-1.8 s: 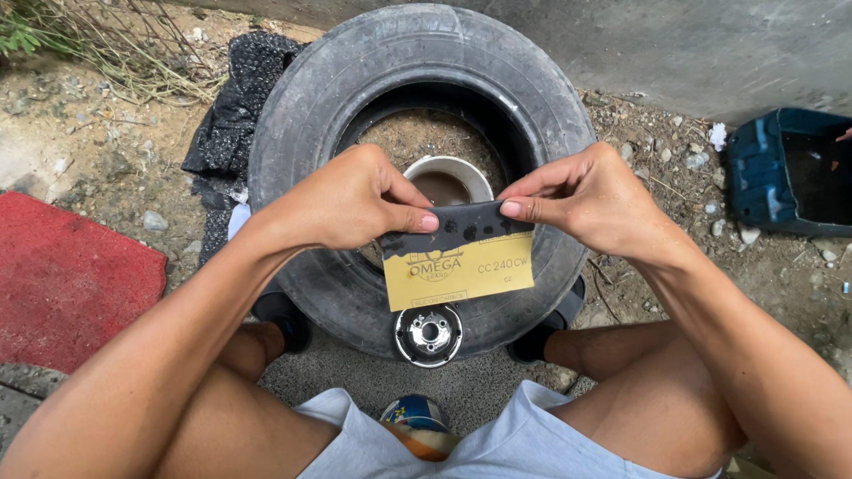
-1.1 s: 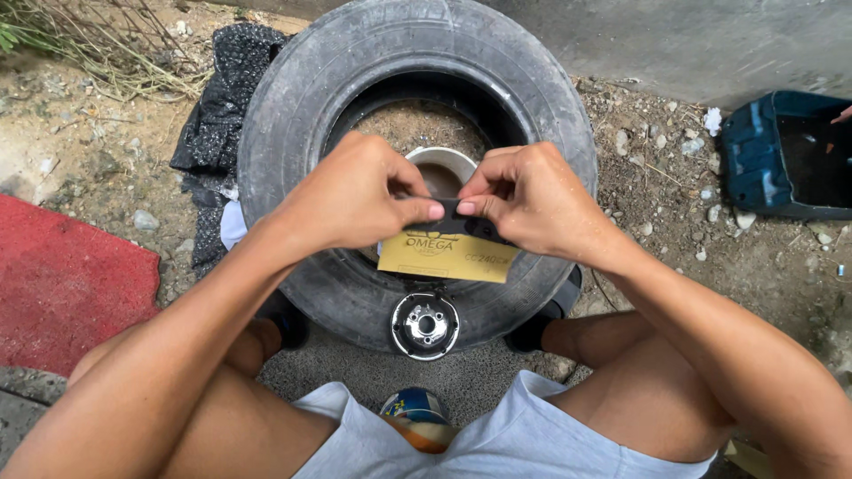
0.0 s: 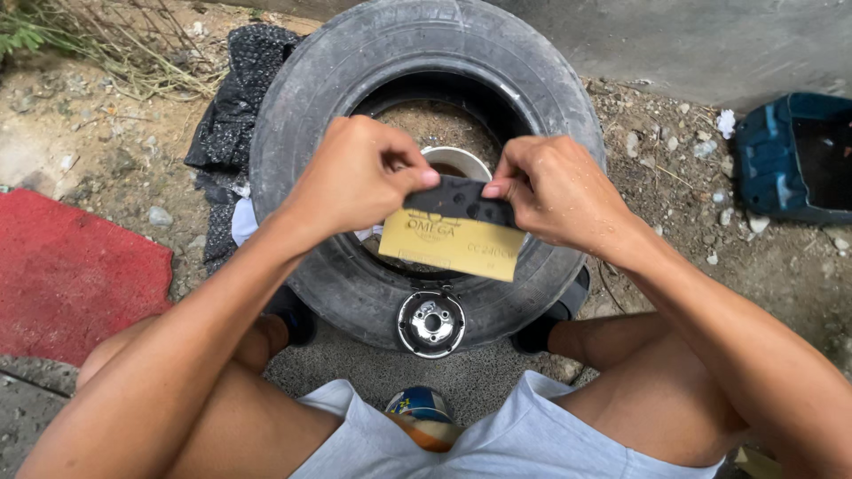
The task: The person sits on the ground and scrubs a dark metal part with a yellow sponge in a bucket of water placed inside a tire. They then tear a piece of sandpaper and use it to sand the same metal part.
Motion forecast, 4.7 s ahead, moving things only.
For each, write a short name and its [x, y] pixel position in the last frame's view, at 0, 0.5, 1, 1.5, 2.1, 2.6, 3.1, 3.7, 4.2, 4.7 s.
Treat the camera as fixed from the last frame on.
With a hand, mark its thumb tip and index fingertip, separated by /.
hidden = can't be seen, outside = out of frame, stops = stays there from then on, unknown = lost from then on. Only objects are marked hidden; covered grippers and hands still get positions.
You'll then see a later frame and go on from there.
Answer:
large yellow sandpaper sheet: [453, 229] [439, 216] [457, 248] [474, 254] [436, 202] [439, 203] [437, 202] [454, 170] [464, 210] [444, 237]
left hand: [429, 169]/[425, 169] [406, 150]/[401, 156] [451, 183]/[443, 186] [463, 197]/[453, 201] [407, 147]/[399, 151] [409, 136]/[399, 142] [408, 128]/[401, 136] [427, 165]/[433, 151] [433, 165]/[440, 138] [468, 169]/[468, 155]
right hand: [487, 188]/[503, 186] [499, 197]/[506, 198] [473, 209]/[482, 195] [476, 207]/[484, 201] [513, 190]/[524, 189] [490, 197]/[506, 188] [499, 200]/[512, 195] [490, 174]/[516, 104] [498, 144]/[489, 130] [494, 162]/[488, 159]

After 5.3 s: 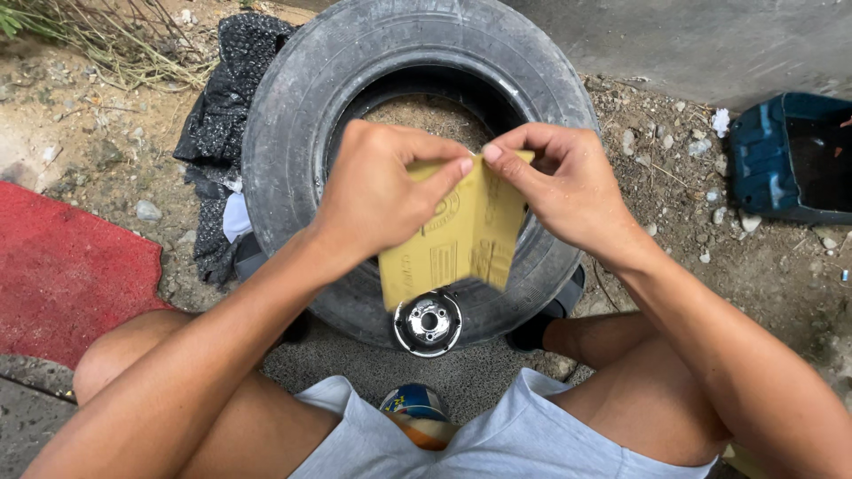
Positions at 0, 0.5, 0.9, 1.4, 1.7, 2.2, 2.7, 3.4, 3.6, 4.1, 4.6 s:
large yellow sandpaper sheet: [447, 233] [486, 219] [493, 224] [472, 202] [458, 187] [374, 115] [306, 115] stops
small printed sandpaper piece: hidden hidden hidden [601, 120] [562, 125] [669, 53] [567, 90] [479, 155] [471, 142] [477, 132] [492, 193]
left hand: [467, 162]/[466, 152] [475, 138]/[460, 155] [473, 140]/[464, 165] [441, 129]/[443, 147] [435, 120]/[431, 129] [334, 85]/[323, 92] [273, 146]/[242, 85] [464, 140]/[467, 120] [456, 134]/[457, 107] [472, 164]/[473, 129] [490, 203]/[489, 180]
right hand: [494, 155]/[486, 161] [524, 93]/[532, 125] [532, 87]/[540, 128] [621, 35]/[603, 96] [565, 93]/[553, 100] [651, 52]/[631, 54] [568, 109]/[559, 90] [504, 166]/[506, 123] [506, 184]/[494, 169] [504, 164]/[505, 155] [507, 176]/[511, 155]

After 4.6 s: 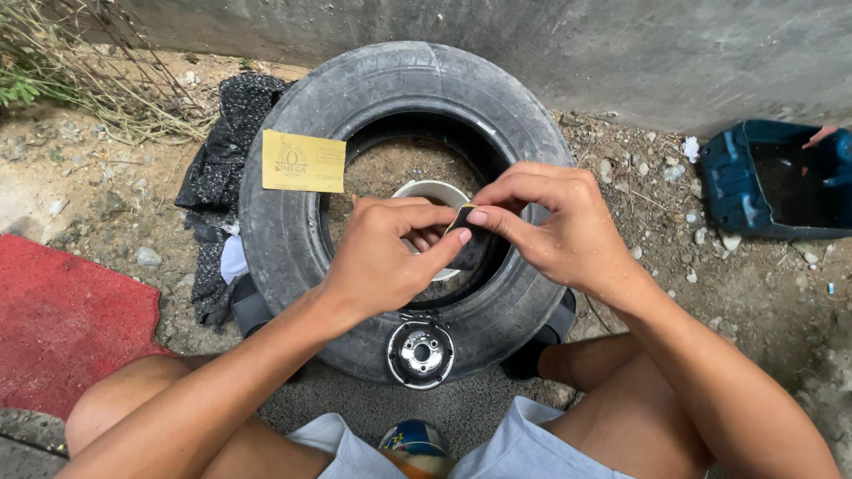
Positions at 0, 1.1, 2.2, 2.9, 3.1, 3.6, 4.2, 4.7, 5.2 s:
small printed sandpaper piece: [465, 226] [477, 233] [458, 232] [461, 238] [460, 278] [459, 275] [471, 248] [511, 214] [517, 205]
small yellow sandpaper scrap: hidden hidden hidden hidden hidden hidden hidden [369, 195] [271, 208]
left hand: [463, 235]/[463, 215] [464, 233]/[455, 234] [447, 223]/[445, 215] [446, 240]/[447, 238] [444, 253]/[442, 259] [455, 244]/[452, 260] [446, 231]/[443, 239] [377, 172]/[374, 173] [262, 199]/[262, 182]
right hand: [476, 211]/[479, 191] [478, 196]/[487, 199] [456, 283]/[442, 195] [467, 244]/[467, 230] [459, 269]/[460, 254] [460, 254]/[463, 254] [464, 254]/[457, 249] [500, 205]/[497, 212] [527, 200]/[519, 195]

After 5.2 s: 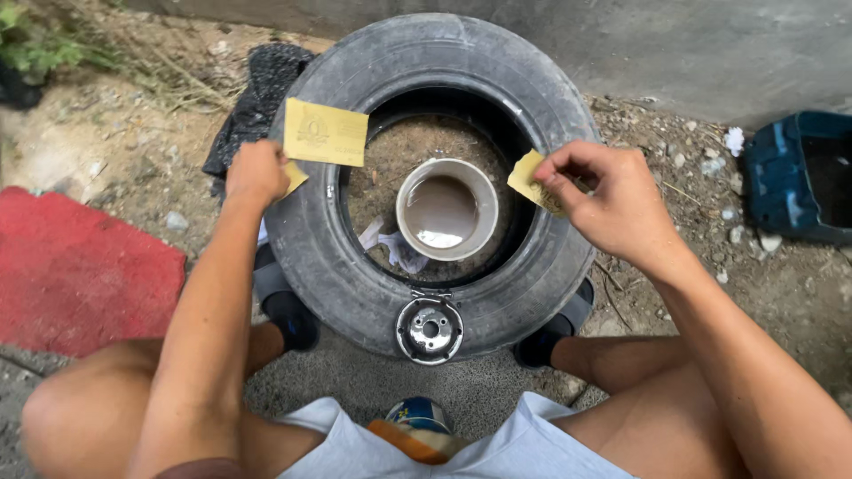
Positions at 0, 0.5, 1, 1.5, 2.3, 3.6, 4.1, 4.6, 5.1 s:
small printed sandpaper piece: [535, 181] [535, 168] [559, 167] [618, 172] [490, 215] [417, 268] [410, 245] [428, 269] [503, 242]
small yellow sandpaper scrap: [292, 177] [271, 186] stops
round dark metal drum: [430, 330] [430, 330] [445, 311] [451, 207] [442, 197] [397, 276] [406, 271] [410, 273] [433, 278]
left hand: [283, 167]/[284, 151] [408, 248]/[400, 237] [446, 357]/[461, 285] [458, 238]/[451, 189] [429, 187]/[437, 168] [374, 260]/[403, 231] [388, 258]/[417, 231] [395, 250]/[433, 229] [414, 243]/[475, 236]
right hand: [546, 176]/[538, 170] [555, 193]/[530, 151] [563, 168]/[557, 155] [610, 168]/[600, 151] [506, 226]/[500, 214] [427, 260]/[424, 248] [409, 265]/[402, 249] [446, 290]/[425, 270] [493, 243]/[490, 215]

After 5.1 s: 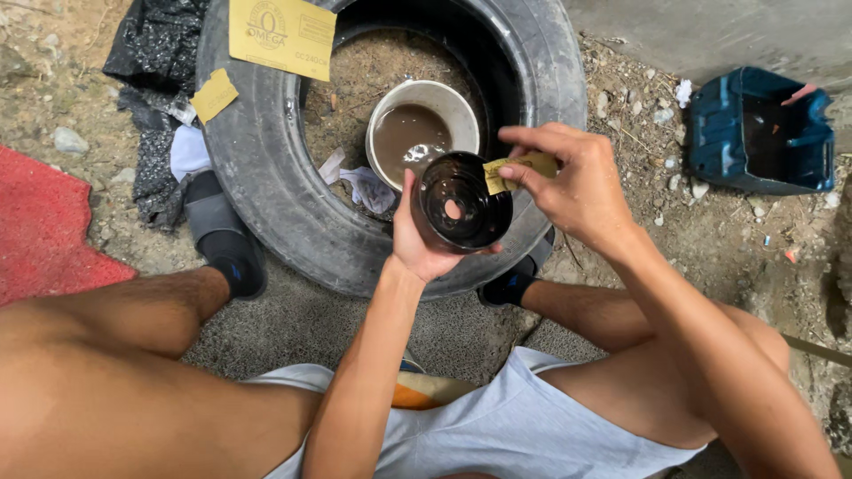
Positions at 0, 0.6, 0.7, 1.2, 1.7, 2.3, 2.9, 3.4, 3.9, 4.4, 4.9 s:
small printed sandpaper piece: [514, 170] [501, 176] [505, 178] [497, 183] [494, 199] [493, 187] [492, 209] [495, 180] [495, 170] [494, 202] [498, 177]
left hand: [404, 172]/[473, 165] [402, 163]/[466, 151] [410, 168]/[462, 148] [437, 175]/[467, 136] [425, 171]/[463, 133] [437, 171]/[469, 134] [435, 170]/[464, 131] [439, 173]/[469, 134] [443, 176]/[472, 137] [443, 174]/[469, 138] [431, 169]/[462, 136]
right hand: [503, 170]/[502, 139] [496, 163]/[509, 153] [494, 165]/[509, 156] [489, 171]/[511, 167] [486, 175]/[509, 178] [489, 169]/[510, 171] [490, 186]/[506, 184] [488, 167]/[506, 167] [491, 167]/[509, 167] [486, 175]/[507, 175] [481, 174]/[497, 161]

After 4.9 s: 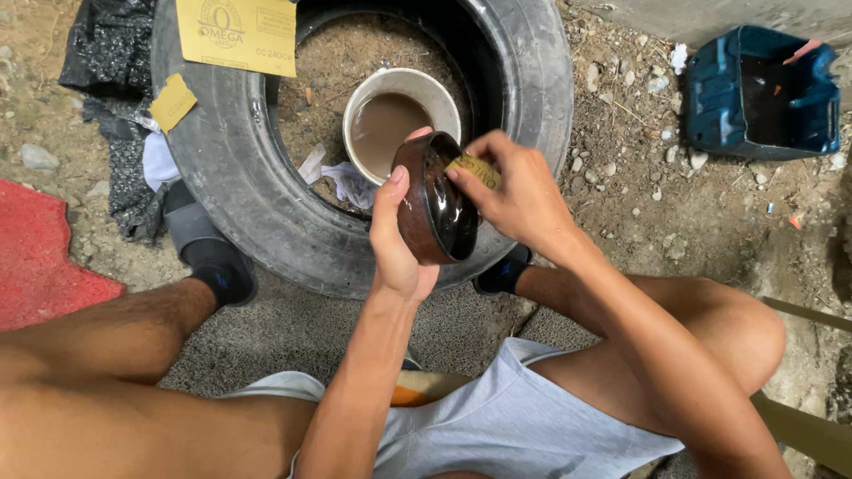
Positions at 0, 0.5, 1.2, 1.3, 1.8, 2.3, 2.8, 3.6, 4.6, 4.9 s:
small printed sandpaper piece: [474, 172] [469, 162] [484, 164] [484, 166] [475, 185] [476, 197] [487, 171] [457, 210] [466, 216] [476, 165]
left hand: [397, 172]/[430, 132] [385, 173]/[419, 127] [405, 175]/[439, 134] [404, 175]/[440, 135] [404, 169]/[440, 137] [371, 162]/[424, 133] [406, 172]/[450, 146] [400, 196]/[425, 126] [390, 174]/[431, 136] [374, 162]/[442, 155]
right hand: [455, 170]/[473, 154] [448, 164]/[478, 161] [464, 165]/[473, 154] [464, 168]/[473, 156] [460, 177]/[479, 168] [462, 203]/[476, 192] [468, 167]/[484, 159] [437, 188]/[467, 192] [450, 196]/[473, 195] [458, 165]/[470, 143]

